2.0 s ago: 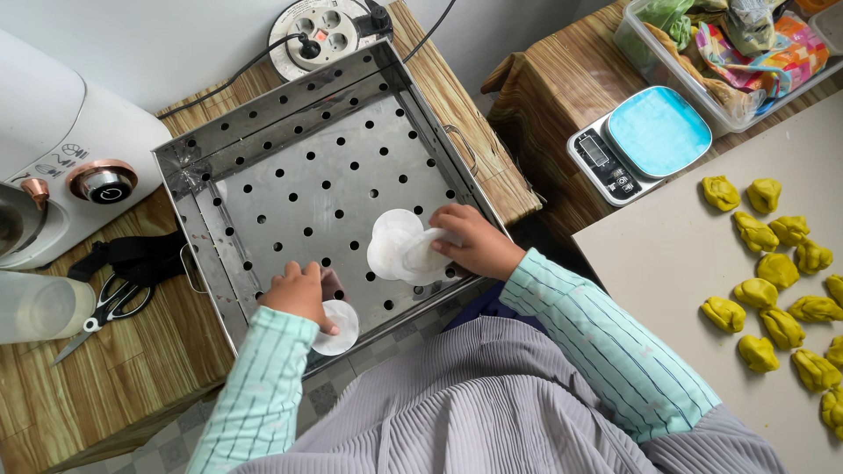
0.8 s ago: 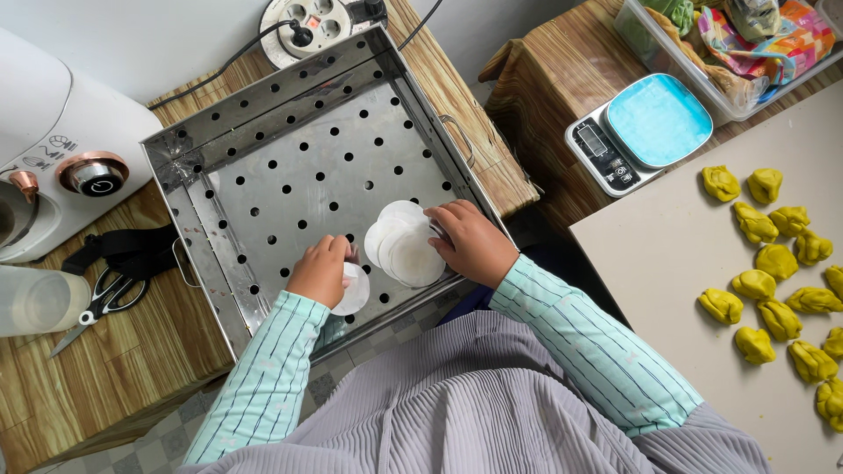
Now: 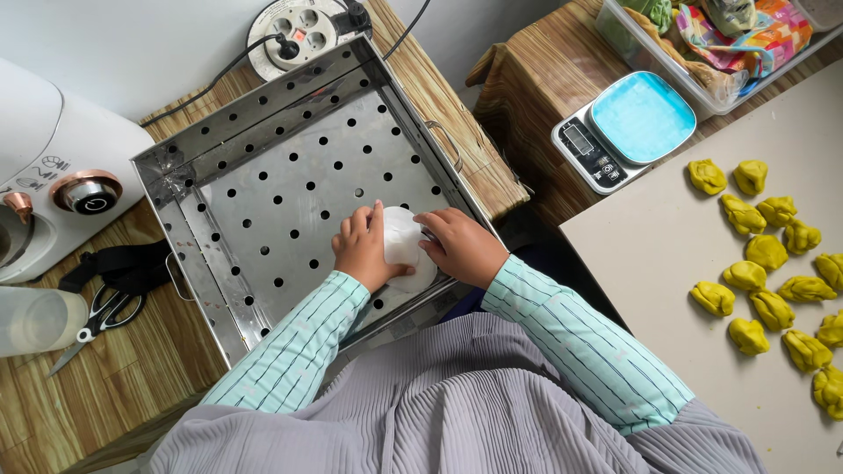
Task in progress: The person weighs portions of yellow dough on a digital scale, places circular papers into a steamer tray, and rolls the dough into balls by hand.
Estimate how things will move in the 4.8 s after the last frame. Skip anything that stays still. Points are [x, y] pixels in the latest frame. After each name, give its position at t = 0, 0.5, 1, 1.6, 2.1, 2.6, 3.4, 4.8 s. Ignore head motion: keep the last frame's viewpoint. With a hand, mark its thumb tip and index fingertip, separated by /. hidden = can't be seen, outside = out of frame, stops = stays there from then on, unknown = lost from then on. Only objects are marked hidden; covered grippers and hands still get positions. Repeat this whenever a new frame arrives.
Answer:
stack of white circular papers: [406, 248] [407, 260] [404, 245] [425, 269] [442, 246] [645, 342] [718, 383] [743, 398]
left hand: [412, 275]/[376, 207] [394, 263]/[388, 244] [395, 246]/[387, 231] [416, 284]/[422, 241] [440, 246]/[423, 220] [639, 335]/[633, 314] [732, 377]/[716, 358] [736, 380]/[729, 366]
right hand: [422, 244]/[419, 219] [424, 235]/[420, 226] [480, 241]/[471, 238] [478, 242]/[469, 240] [495, 258]/[497, 223] [696, 355]/[692, 335] outside [795, 422]/[802, 411]

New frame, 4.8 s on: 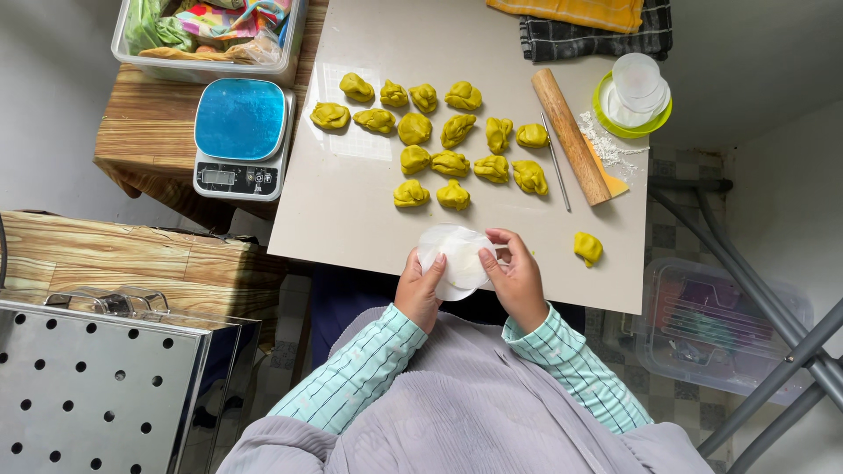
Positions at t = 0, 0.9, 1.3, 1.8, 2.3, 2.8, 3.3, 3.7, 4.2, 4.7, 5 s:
stack of white circular papers: [456, 261] [468, 237] [462, 244] [467, 237] [464, 234] [466, 234] [468, 235] [462, 241] [469, 238] [467, 233] [474, 234]
left hand: [441, 253]/[440, 243] [454, 239]/[449, 223] [442, 239]/[445, 229] [449, 239]/[454, 221] [448, 239]/[455, 226] [448, 240]/[455, 226] [447, 237]/[454, 227] [443, 238]/[449, 231] [451, 240]/[453, 228] stops
right hand: [484, 249]/[488, 233] [471, 243]/[478, 238] [470, 247]/[483, 226] [476, 243]/[483, 233] [477, 246]/[477, 221] [470, 249]/[484, 216] [475, 243]/[489, 214] [471, 242]/[477, 236] [475, 239]/[476, 237] [479, 236]/[479, 233] [489, 235]/[487, 233]

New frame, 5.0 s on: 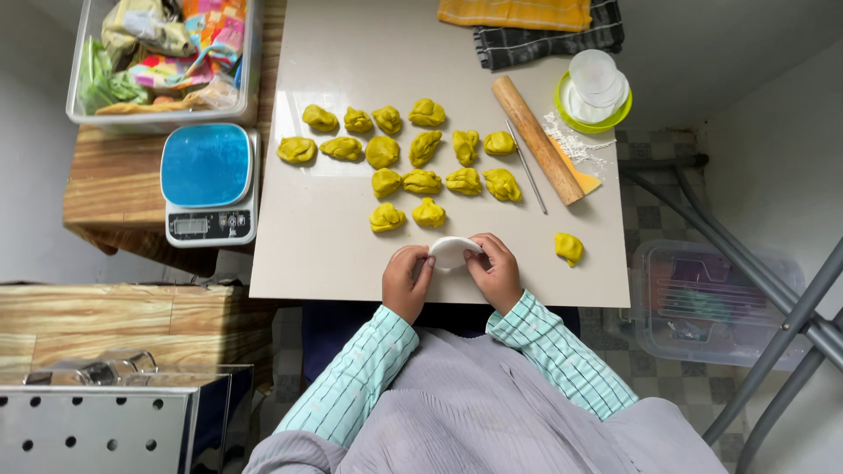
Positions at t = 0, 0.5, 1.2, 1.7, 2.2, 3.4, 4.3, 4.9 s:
stack of white circular papers: [453, 252] [563, 168] [596, 94] stops
left hand: [432, 256]/[431, 255] [494, 234]/[505, 218] [492, 247]/[506, 230] [399, 243]/[398, 221] [363, 239]/[333, 219] [362, 241]/[331, 219] [376, 237]/[334, 213] [399, 229]/[389, 207]
right hand: [467, 251]/[465, 249] [575, 177]/[587, 167] [626, 104]/[642, 104] [628, 209]/[647, 191] [583, 240]/[595, 223] [554, 252]/[573, 231] [559, 250]/[585, 230] [425, 223]/[432, 200]

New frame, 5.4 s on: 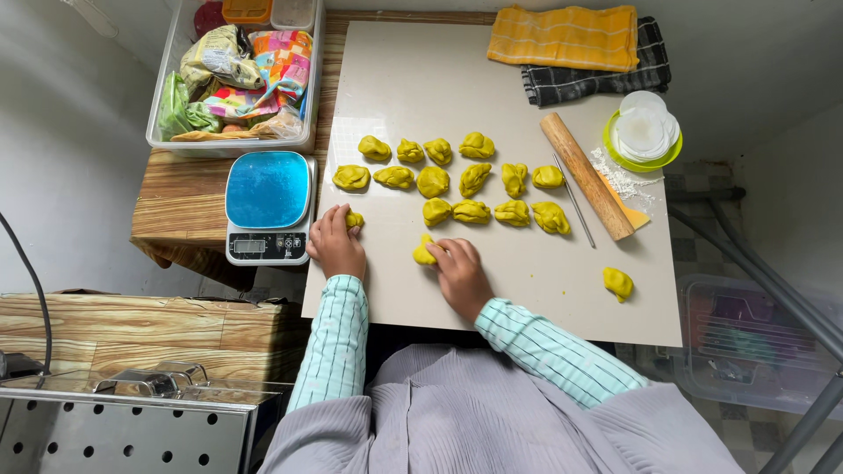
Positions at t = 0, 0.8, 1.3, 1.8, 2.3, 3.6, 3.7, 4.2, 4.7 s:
yellow dough portion: [427, 252] [376, 214] stops
yellow dough portion: [436, 212] [435, 210] [391, 234] [327, 253] stops
yellow dough portion: [472, 212] [472, 212] [472, 212] [463, 212] [467, 214] [372, 243] stops
left hand: [352, 229]/[347, 208] [399, 234]/[400, 225] [384, 243]/[373, 225] [313, 265]/[311, 248] [411, 266]/[414, 248] [400, 269]/[392, 245] [414, 271]/[414, 249] [515, 236]/[519, 204] [509, 226]/[513, 206]
right hand: [433, 262]/[428, 244] [425, 222]/[438, 196] [394, 246]/[394, 221] [447, 224]/[460, 201] [462, 223]/[476, 206] [442, 238]/[441, 217] [490, 227]/[496, 207] [537, 225]/[555, 203] [535, 227]/[552, 207]

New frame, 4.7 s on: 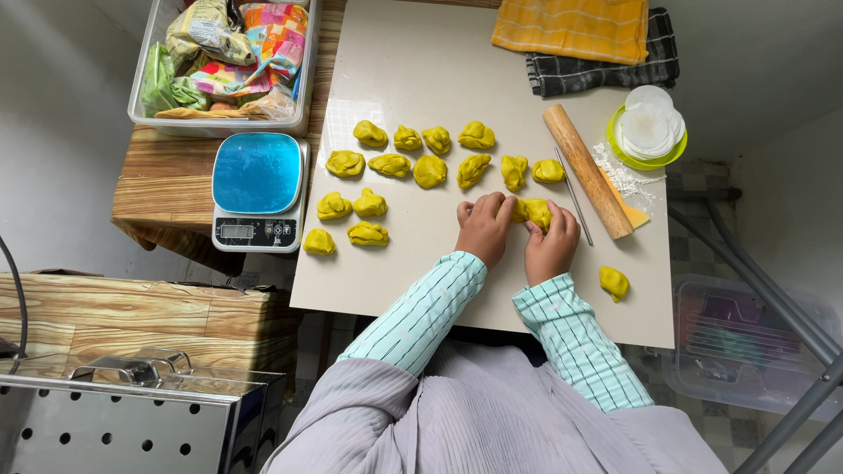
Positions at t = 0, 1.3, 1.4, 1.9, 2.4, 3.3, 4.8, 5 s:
yellow dough portion: [515, 209] [320, 274] [321, 275] [324, 276] [323, 275] [319, 280] stops
yellow dough portion: [536, 213] [356, 269] stops
left hand: [508, 220]/[513, 200] [311, 280]/[306, 264] [314, 282]/[307, 265] [318, 281]/[310, 268] [334, 282]/[320, 264] [495, 287]/[484, 249] [528, 212]/[547, 195] [526, 209]/[545, 188]
right hand: [534, 221]/[552, 202] [363, 279]/[358, 258] [362, 279]/[361, 255] [365, 278]/[370, 255] [374, 267]/[379, 240] [593, 288]/[635, 273] [547, 192]/[559, 170] [550, 186]/[560, 159]

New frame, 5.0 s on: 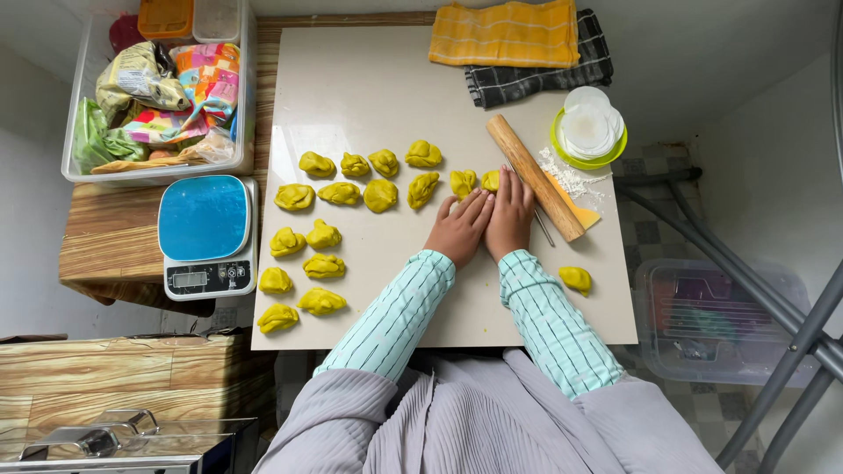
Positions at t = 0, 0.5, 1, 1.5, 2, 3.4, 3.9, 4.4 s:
yellow dough portion: [493, 182] [491, 198] [452, 284] [452, 282] [452, 284] [449, 283] [451, 285] [459, 283]
left hand: [477, 222]/[493, 200] [478, 226]/[489, 205] [459, 289]/[444, 253] [453, 291]/[444, 259] [449, 291]/[444, 259] [448, 291]/[444, 260] [448, 292]/[444, 261] [444, 291]/[445, 270]
right hand: [498, 197]/[503, 170] [495, 211]/[497, 191] [450, 297]/[440, 273] [462, 285]/[451, 272] [453, 297]/[447, 274] [451, 296]/[446, 278] [452, 296]/[445, 279] [454, 297]/[454, 268]

